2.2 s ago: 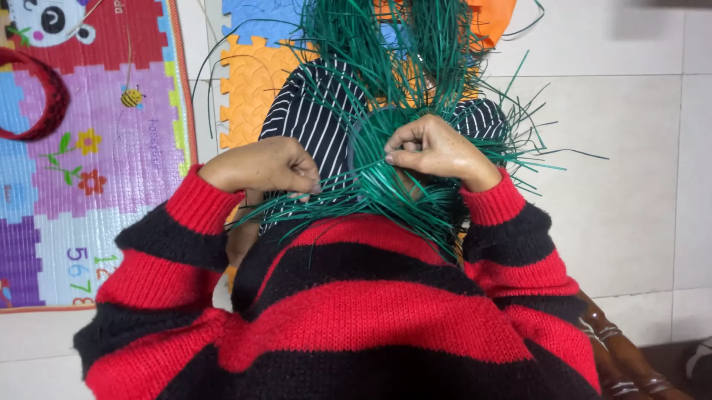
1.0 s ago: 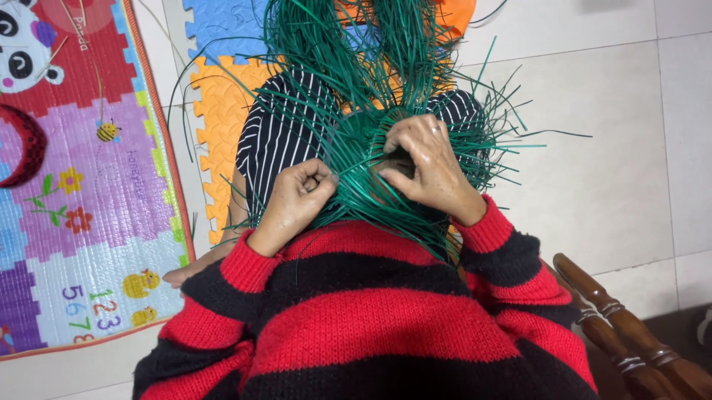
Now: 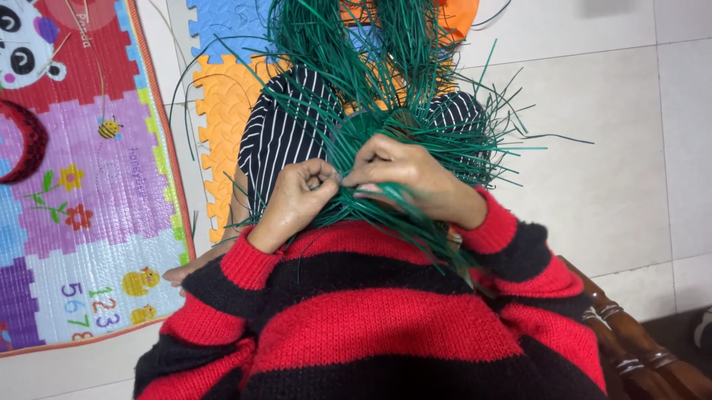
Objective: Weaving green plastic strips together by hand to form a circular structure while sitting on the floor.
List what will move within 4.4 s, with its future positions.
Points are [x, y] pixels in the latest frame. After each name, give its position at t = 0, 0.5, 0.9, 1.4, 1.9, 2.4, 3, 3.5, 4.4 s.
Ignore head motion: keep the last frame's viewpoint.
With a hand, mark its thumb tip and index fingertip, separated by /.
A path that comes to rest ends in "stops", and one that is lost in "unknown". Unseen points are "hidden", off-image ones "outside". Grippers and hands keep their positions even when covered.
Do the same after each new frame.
left hand: [333, 184]/[337, 181] [334, 184]/[338, 177] [330, 182]/[338, 177] [343, 182]/[342, 178] [331, 184]/[342, 177] [342, 182]/[341, 179] [348, 184]/[343, 184] [342, 175]/[341, 188] [354, 178]/[353, 183]
right hand: [357, 189]/[348, 186] [343, 187]/[345, 175] [342, 168]/[350, 163] [344, 171]/[354, 172] [347, 183]/[354, 185] [346, 172]/[363, 167] [346, 165]/[352, 166] [355, 183]/[370, 182] [356, 165]/[355, 165]

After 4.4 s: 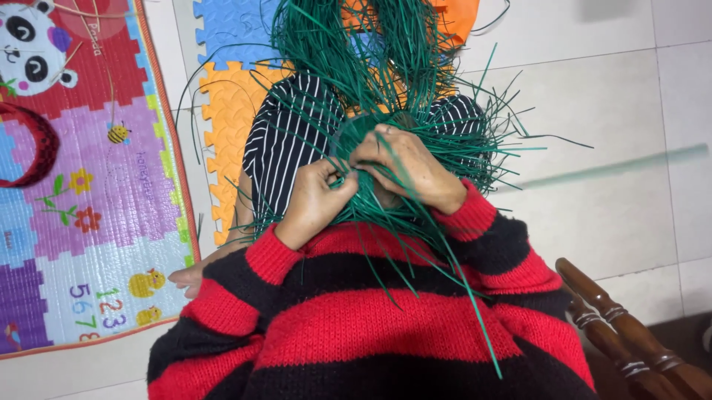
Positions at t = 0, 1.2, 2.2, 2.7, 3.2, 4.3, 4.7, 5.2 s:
single green plastic strip: hidden hidden hidden hidden [405, 211] [537, 199] [594, 227] [557, 236]
left hand: [356, 179]/[355, 184] [355, 178]/[356, 178] [361, 176]/[353, 184] [361, 170]/[359, 178] [362, 171]/[358, 175] [367, 163]/[360, 172] [364, 161]/[362, 171] [384, 254]/[406, 241]
right hand: [357, 165]/[357, 165] [367, 170]/[372, 169] [359, 158]/[365, 155] [368, 190]/[388, 179] [380, 206]/[387, 206] [560, 208]/[555, 205] [621, 250]/[628, 241] [504, 255]/[504, 254]

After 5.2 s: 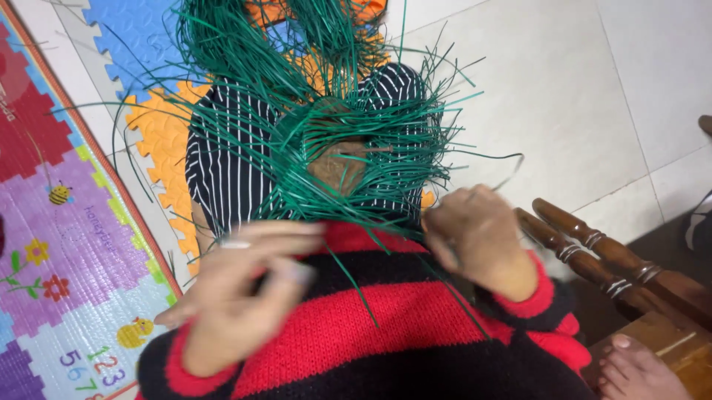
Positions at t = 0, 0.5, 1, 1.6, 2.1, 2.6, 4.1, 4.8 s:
single green plastic strip: [478, 197] [354, 274] [365, 284] [472, 199] [295, 187] [285, 166] [276, 180] [213, 213]
left hand: [294, 268]/[311, 250] [351, 280]/[363, 257] [355, 280]/[350, 283] outside/[415, 364] [259, 178]/[279, 163] [225, 159]/[231, 153] [184, 269]/[188, 270] [147, 238]/[150, 235]
right hand: [436, 228]/[433, 227] [365, 275]/[353, 263] [373, 274]/[378, 272] [530, 78]/[523, 77] [310, 204]/[314, 211] [349, 162]/[344, 167] [380, 87]/[368, 79] [274, 182]/[274, 180]

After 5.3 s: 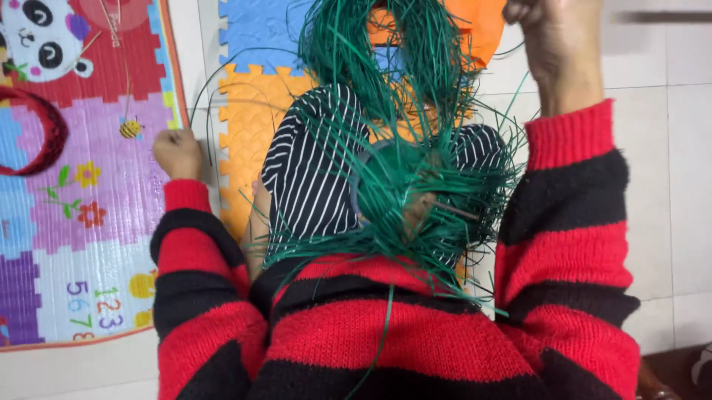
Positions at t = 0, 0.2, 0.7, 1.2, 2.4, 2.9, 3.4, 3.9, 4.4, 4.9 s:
bundle of loose green plastic strips: [384, 44] [384, 44] [378, 28] [379, 16] outside outside outside outside outside outside
left hand: [179, 133]/[181, 145] [191, 144]/[191, 153] [215, 96]/[211, 86] [311, 12]/outside [376, 54]/[373, 41] [357, 21]/[357, 24] [359, 17]/outside [379, 46]/[378, 39] [375, 39]/[371, 29] [381, 49]/[372, 38]

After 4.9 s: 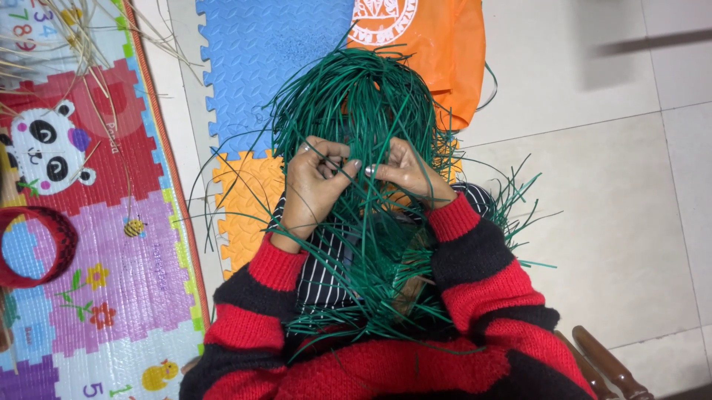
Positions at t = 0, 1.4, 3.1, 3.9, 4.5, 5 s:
single long green plastic strip: hidden hidden [146, 218] [396, 349] [413, 258] [368, 346]
left hand: [355, 165]/[347, 155] [350, 166]/[345, 154] [21, 274]/[16, 249] [92, 332]/[71, 337] [3, 336]/[5, 334] [142, 332]/[146, 338]
right hand: [366, 173]/[369, 157] [363, 166]/[370, 136] [466, 77]/[442, 42] [675, 367]/[682, 352] unknown

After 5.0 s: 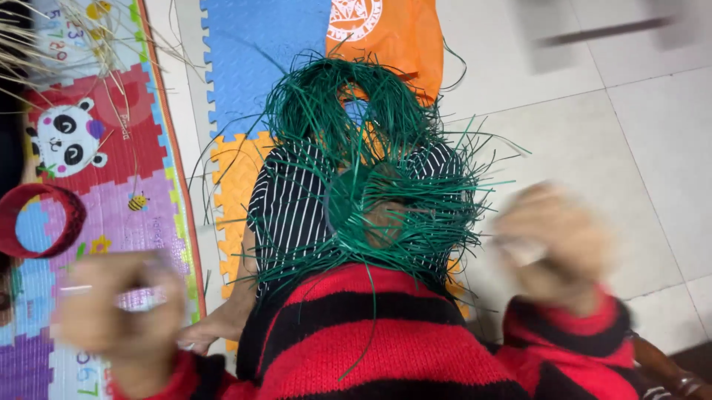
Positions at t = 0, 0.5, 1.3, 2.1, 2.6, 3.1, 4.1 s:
single long green plastic strip: [339, 256] [367, 273] [399, 211] [300, 214] [359, 249] [355, 256] [443, 225]
left hand: [148, 262]/[152, 261] [372, 288]/[370, 285] [305, 307]/[311, 312] unknown
right hand: [493, 237]/[495, 235] [374, 280]/[370, 278] [455, 207]/[452, 207] [474, 172]/[474, 173] [371, 255]/[376, 268] [381, 269]/[390, 279] [634, 263]/[629, 276]

